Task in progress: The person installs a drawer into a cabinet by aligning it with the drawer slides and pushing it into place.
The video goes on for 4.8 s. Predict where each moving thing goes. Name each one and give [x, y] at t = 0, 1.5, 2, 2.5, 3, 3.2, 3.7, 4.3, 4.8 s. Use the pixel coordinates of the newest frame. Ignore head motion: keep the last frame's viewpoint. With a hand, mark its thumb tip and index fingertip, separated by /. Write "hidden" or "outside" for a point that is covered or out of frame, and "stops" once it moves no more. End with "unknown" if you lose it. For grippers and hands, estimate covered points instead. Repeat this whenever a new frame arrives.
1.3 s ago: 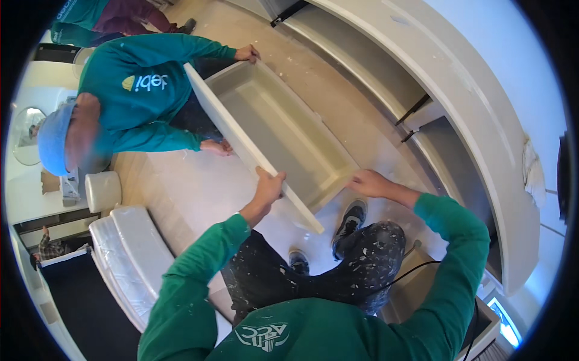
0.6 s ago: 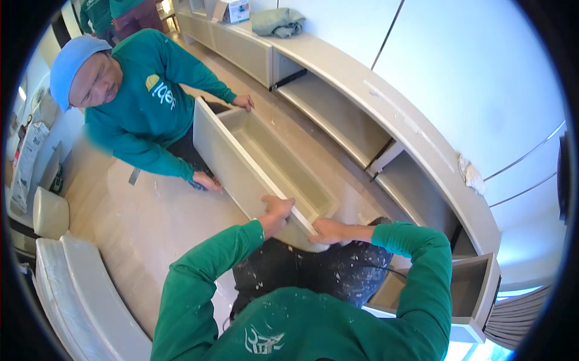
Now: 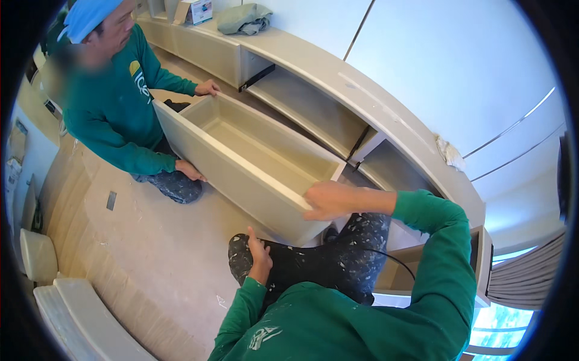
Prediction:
beige wooden drawer: [249, 162] [248, 152] [241, 153] [228, 160] [226, 163] [232, 159] [248, 149] [253, 159] [254, 158]
left hand: [248, 226]/[252, 230] [268, 205]/[254, 185] [267, 208]/[254, 188] [271, 213]/[256, 196] [270, 219]/[256, 201] [269, 214]/[254, 198] [268, 195]/[258, 175] stops
right hand: [306, 216]/[320, 205] [341, 134]/[359, 132] [324, 116]/[336, 112] [291, 89]/[297, 79] [264, 108]/[261, 98] [268, 117]/[272, 102] [316, 165]/[318, 158] [354, 166]/[356, 163] [343, 166]/[354, 161]

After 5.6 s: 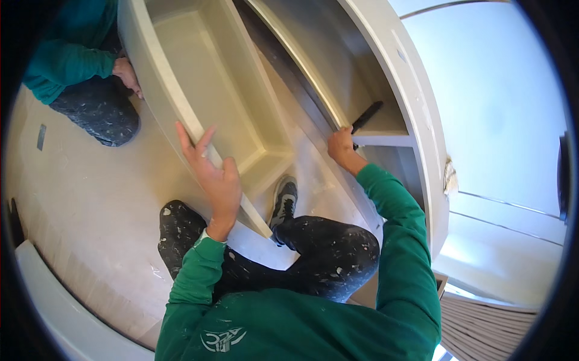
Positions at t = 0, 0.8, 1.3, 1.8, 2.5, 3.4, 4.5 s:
beige wooden drawer: [208, 99] [204, 97] [216, 103] [271, 127] [267, 105] [276, 107] [284, 105]
left hand: [223, 159]/[214, 127] [220, 159]/[171, 135] [219, 166]/[217, 163] [269, 158]/[259, 152] [254, 110]/[243, 106] [271, 123]/[258, 117] [259, 130]/[252, 124]
right hand: [332, 145]/[336, 139] [254, 167]/[251, 162] [252, 164]/[247, 162] [269, 174]/[261, 163] [261, 152]/[259, 145] [271, 154]/[264, 154] [294, 146]/[291, 144]

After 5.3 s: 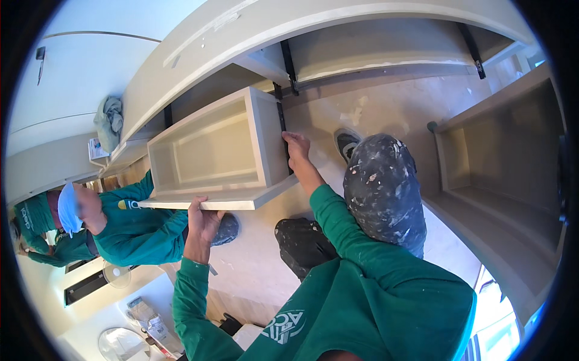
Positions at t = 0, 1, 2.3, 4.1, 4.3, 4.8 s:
beige wooden drawer: [219, 152] [215, 147] [217, 145] [193, 134] [184, 143] [182, 151]
left hand: [203, 195]/[211, 187] [194, 188]/[203, 182] [201, 188]/[209, 181] [197, 144]/[213, 140] [173, 162]/[174, 168] [176, 149]/[170, 167]
right hand: [282, 132]/[282, 132] [277, 130]/[278, 130] [283, 126]/[284, 125] [254, 116]/[255, 108] [242, 128]/[242, 121] [246, 115]/[247, 116]

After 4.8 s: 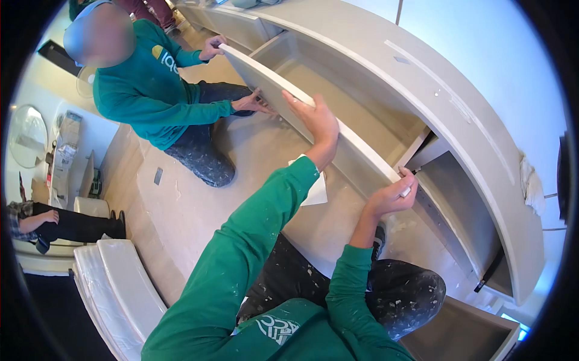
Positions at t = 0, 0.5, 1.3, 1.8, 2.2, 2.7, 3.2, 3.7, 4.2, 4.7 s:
beige wooden drawer: [326, 108] [320, 95] [366, 93] [321, 83] [313, 85] [310, 99] [310, 94] [332, 80] [344, 84] [344, 84]
left hand: [316, 95]/[283, 93] [325, 87]/[298, 88] [343, 72]/[318, 75] [324, 61]/[303, 69] [313, 55]/[293, 63] [318, 70]/[280, 75] [304, 67]/[274, 74] [336, 38]/[314, 51] [272, 193]/[263, 180] [334, 144]/[330, 136]
right hand: [410, 175]/[401, 169] [427, 158]/[436, 157] [445, 146]/[454, 140] [414, 115]/[418, 106] [368, 105]/[365, 101] [341, 119]/[365, 122] [332, 127]/[347, 106] [375, 94]/[389, 67] [402, 207]/[411, 183] [539, 245]/[552, 227]

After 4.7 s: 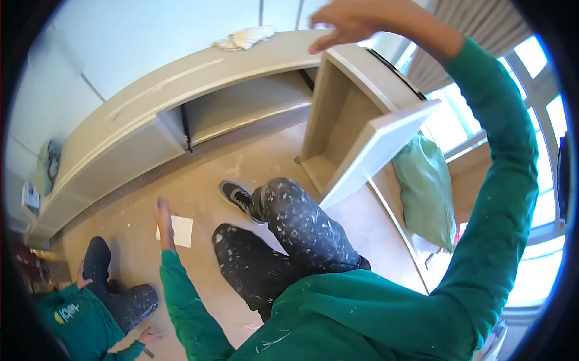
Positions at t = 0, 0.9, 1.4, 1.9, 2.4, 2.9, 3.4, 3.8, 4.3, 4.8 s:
beige wooden drawer: [362, 126] [301, 85] [313, 95] [351, 84] [365, 106] [340, 129] [332, 144] [285, 192] [268, 189] [265, 177]
left hand: [164, 199]/[160, 197] [195, 82]/[185, 79] [204, 81]/[194, 89] [275, 71]/[257, 94] [310, 124]/[296, 120] [252, 148]/[251, 156] [225, 172]/[227, 178] [199, 240]/[202, 240] [190, 237]/[184, 255] [207, 200]/[210, 210]
right hand: [314, 51]/[320, 26] [236, 66]/[249, 64] [265, 70]/[264, 62] [323, 80]/[327, 70] [383, 92]/[391, 86] [386, 90]/[390, 83] [392, 120]/[394, 112] [342, 157]/[344, 144] [334, 132]/[329, 131] [333, 83]/[329, 98]

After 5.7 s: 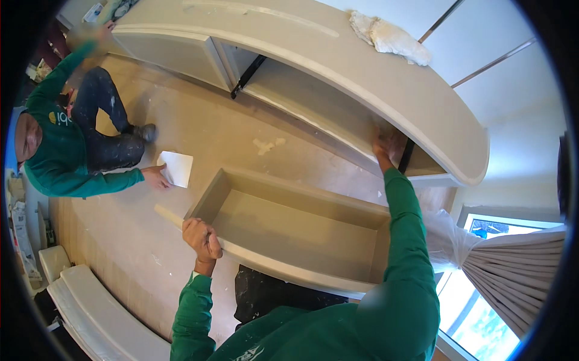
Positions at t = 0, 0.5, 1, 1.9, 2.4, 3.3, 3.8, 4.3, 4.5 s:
beige wooden drawer: [289, 235] [275, 233] [275, 230] [286, 238] [315, 260] [327, 255] [318, 240] [314, 212] [321, 212]
left hand: [214, 232]/[211, 235] [204, 249]/[205, 250] [208, 240]/[209, 243] [196, 229]/[194, 230] [266, 289]/[254, 272] [303, 298]/[282, 278] [321, 302]/[308, 285] [337, 277]/[327, 262] [341, 277]/[328, 264]
right hand: [373, 125]/[394, 124] [295, 92]/[311, 75] [275, 113]/[289, 93] [379, 258]/[364, 254] [358, 262]/[352, 255] [353, 257]/[350, 251] [348, 241]/[344, 248] [345, 216]/[335, 219] [350, 211]/[340, 215]

